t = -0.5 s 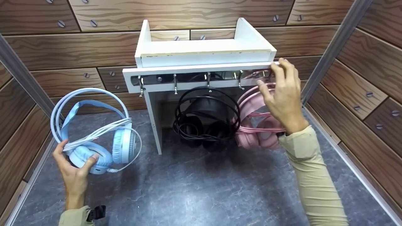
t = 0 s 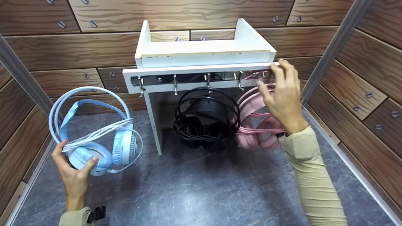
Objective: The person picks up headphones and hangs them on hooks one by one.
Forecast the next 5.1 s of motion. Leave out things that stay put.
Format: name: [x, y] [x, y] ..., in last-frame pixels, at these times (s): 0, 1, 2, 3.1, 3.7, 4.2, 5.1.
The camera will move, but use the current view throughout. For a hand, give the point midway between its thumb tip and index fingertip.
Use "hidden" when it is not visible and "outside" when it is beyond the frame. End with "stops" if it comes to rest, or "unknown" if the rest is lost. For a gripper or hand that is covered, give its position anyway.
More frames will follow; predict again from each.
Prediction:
light blue headphones: [94, 133] [95, 136] [96, 138] [101, 140] [103, 141] [105, 142] [111, 141]
left hand: [91, 150] [93, 153] [94, 155] [97, 158] [99, 159] [101, 159] [106, 158]

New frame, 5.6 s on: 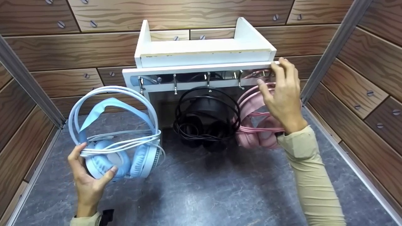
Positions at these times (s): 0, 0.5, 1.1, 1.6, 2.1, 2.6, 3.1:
light blue headphones: [115, 140] [119, 140] [126, 141] [134, 141] [138, 137] [142, 135] [140, 132]
left hand: [109, 158] [113, 157] [121, 158] [130, 158] [135, 156] [138, 152] [136, 148]

